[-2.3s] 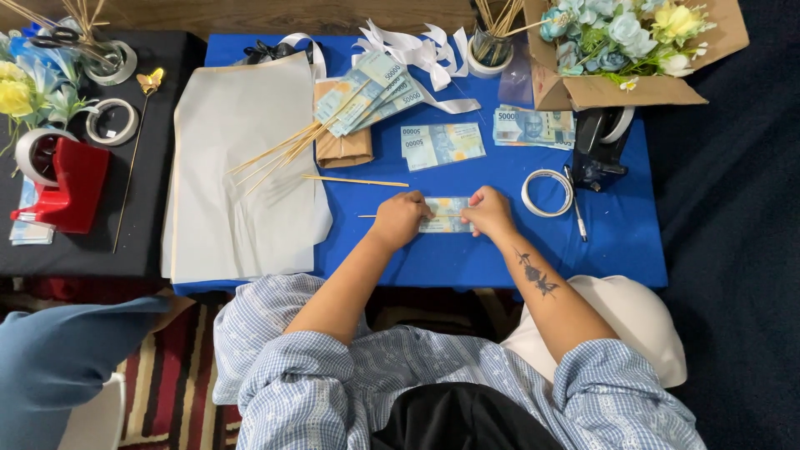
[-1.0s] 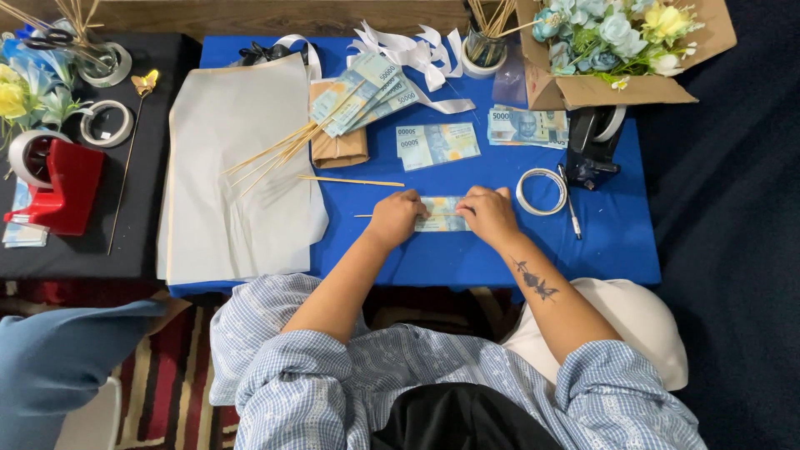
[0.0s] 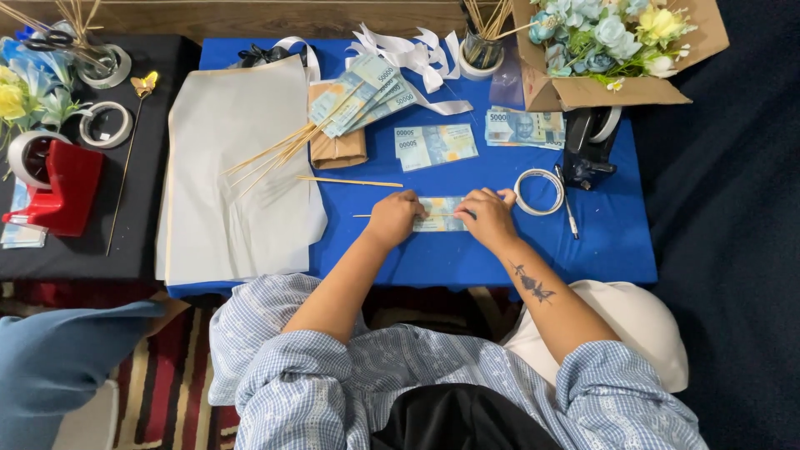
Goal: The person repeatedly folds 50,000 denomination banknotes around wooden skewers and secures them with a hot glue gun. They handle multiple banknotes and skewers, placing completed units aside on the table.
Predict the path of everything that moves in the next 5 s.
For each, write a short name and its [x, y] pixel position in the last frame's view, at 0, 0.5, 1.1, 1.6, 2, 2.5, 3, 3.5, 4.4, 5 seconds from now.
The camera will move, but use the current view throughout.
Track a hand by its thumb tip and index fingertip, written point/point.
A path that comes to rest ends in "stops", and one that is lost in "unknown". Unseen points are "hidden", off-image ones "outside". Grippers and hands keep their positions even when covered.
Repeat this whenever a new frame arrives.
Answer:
left hand: [417, 213]/[421, 218] [416, 212]/[422, 218] [416, 213]/[421, 217] [415, 214]/[420, 218] [415, 213]/[419, 218] [414, 214]/[418, 218] [414, 212]/[418, 217] [414, 213]/[418, 219] [406, 215]/[417, 219] [407, 215]/[406, 201]
right hand: [456, 215]/[457, 213] [460, 228]/[458, 201] [615, 152]/[603, 154] [607, 146]/[609, 152] [599, 166]/[601, 173] [596, 170]/[599, 174] [595, 171]/[599, 175] [596, 173]/[602, 179] [493, 183]/[506, 143] [429, 210]/[442, 199]

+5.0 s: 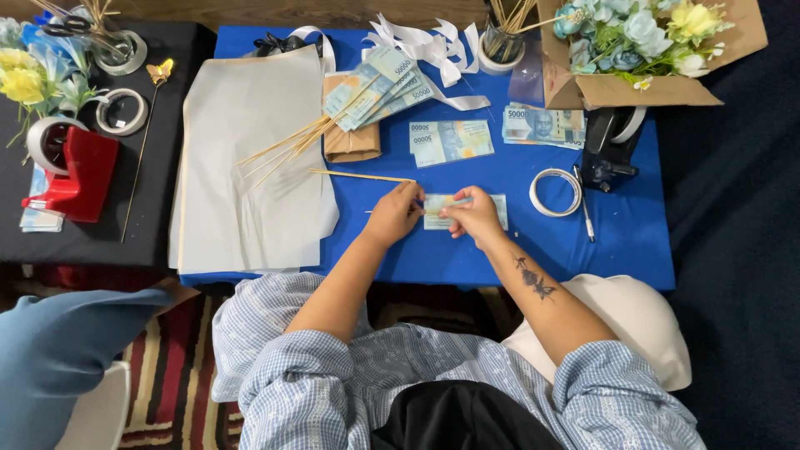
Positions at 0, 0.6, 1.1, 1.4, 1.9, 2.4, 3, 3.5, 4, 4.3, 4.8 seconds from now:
left hand: [420, 212]/[420, 199] [422, 211]/[421, 203] [420, 211]/[424, 215] [420, 212]/[427, 215] [420, 210]/[427, 213] [417, 215]/[425, 213] [416, 220]/[429, 211] [428, 238]/[428, 208] [438, 254]/[434, 211] [427, 265]/[435, 216] [435, 255]/[427, 197]
right hand: [443, 209]/[456, 198] [429, 214]/[446, 207] [427, 213]/[446, 206] [438, 212]/[447, 208] [444, 224]/[446, 223] [451, 222]/[433, 219] [453, 224]/[434, 224] [446, 231]/[428, 223] [498, 231]/[466, 213] [494, 233]/[468, 221] [493, 217]/[476, 212]

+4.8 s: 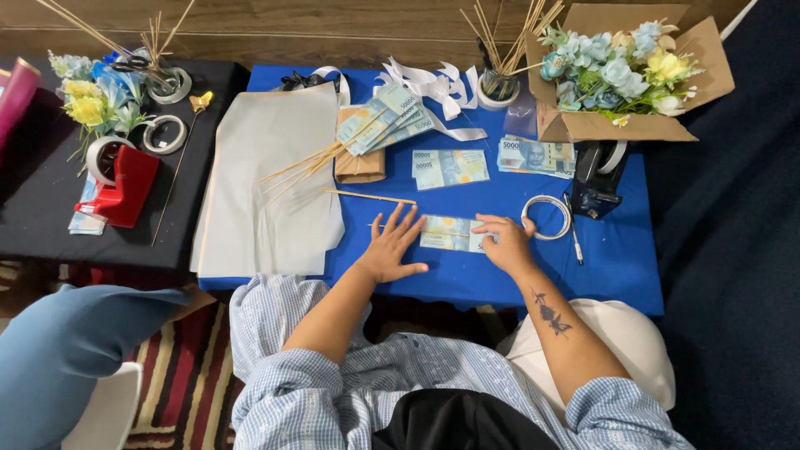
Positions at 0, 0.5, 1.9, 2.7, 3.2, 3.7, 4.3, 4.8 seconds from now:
blue 50,000 banknote: [458, 235] [460, 233] [376, 114] [366, 128] stops
thin wooden skewer: [420, 230] [421, 230] [338, 142] [330, 152] [330, 152] [330, 152] [330, 152] hidden
blue 50,000 banknote: [452, 170] [452, 170] [452, 170] [452, 170] [462, 201] [464, 223] [461, 235] [461, 232]
thin wooden skewer: [371, 196] [371, 196] [371, 196] [376, 199] [372, 197] [390, 204] [394, 212] [416, 232]
left hand: [430, 271]/[426, 218] [423, 270]/[430, 237] [319, 155]/[316, 154] [372, 199]/[377, 198] [371, 194]/[377, 196] [391, 200]/[394, 201] [398, 209]/[400, 210] [425, 234]/[425, 233]
right hand: [488, 240]/[472, 235] [489, 248]/[464, 246] [514, 223]/[501, 224] [491, 235]/[468, 202] [488, 232]/[466, 214] [487, 245]/[487, 224] [487, 234]/[478, 223] [481, 240]/[479, 227]

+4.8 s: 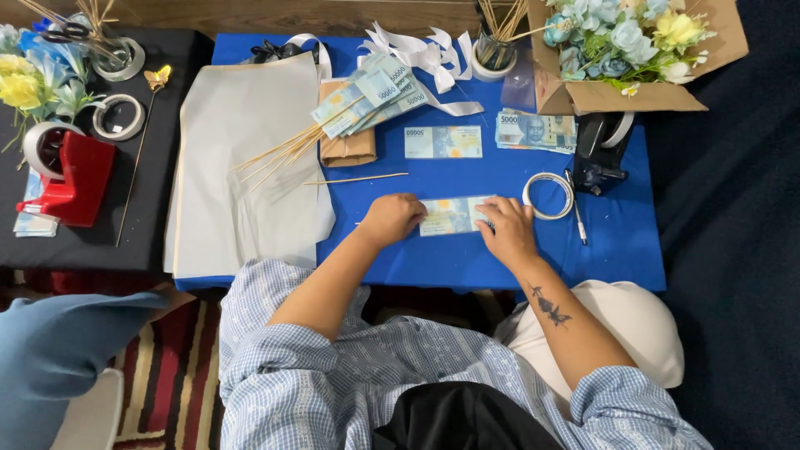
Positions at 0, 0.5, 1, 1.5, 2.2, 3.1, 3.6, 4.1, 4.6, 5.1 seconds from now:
left hand: [420, 220]/[420, 218] [417, 221]/[419, 220] [410, 217]/[412, 211] [435, 244]/[426, 218] stops
right hand: [479, 223]/[476, 210] [477, 224]/[471, 208] [477, 226]/[463, 219] [477, 224]/[463, 209] [478, 223]/[465, 218] [615, 159]/[614, 165] [617, 173]/[619, 179] [607, 182]/[615, 187] [607, 181]/[618, 185] [592, 185]/[591, 181]

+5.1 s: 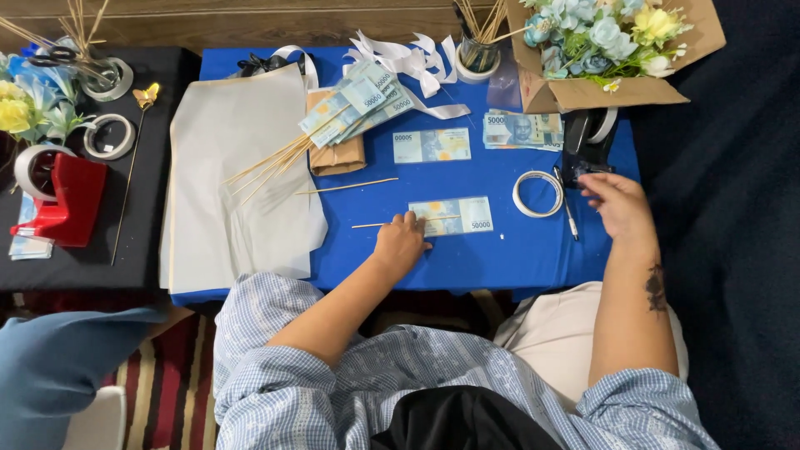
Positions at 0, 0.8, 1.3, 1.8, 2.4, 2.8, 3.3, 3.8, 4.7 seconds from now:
right hand: [584, 180]/[583, 176] [457, 213]/[469, 205] [454, 216]/[467, 207] [456, 217]/[464, 210] [457, 217]/[464, 214] [459, 205]/[472, 214] [456, 212]/[456, 210] [457, 218]/[456, 210] [608, 148]/[599, 157]

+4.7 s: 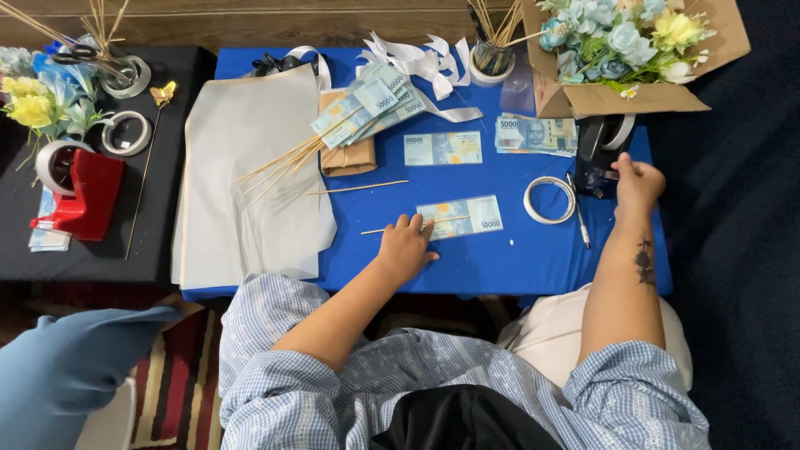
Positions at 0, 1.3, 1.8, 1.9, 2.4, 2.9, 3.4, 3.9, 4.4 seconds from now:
left hand: [438, 257]/[430, 220] [435, 256]/[430, 223] [434, 258]/[429, 223] [434, 258]/[429, 224] [428, 258]/[413, 209] [427, 259]/[415, 217] [430, 261]/[424, 226] stops
right hand: [624, 154]/[615, 164] [611, 182]/[618, 191] [525, 187]/[527, 172] [505, 191]/[507, 169] [435, 224]/[442, 207] [429, 224]/[439, 211] [432, 222]/[443, 210] [442, 218]/[434, 213] [439, 231]/[431, 232]

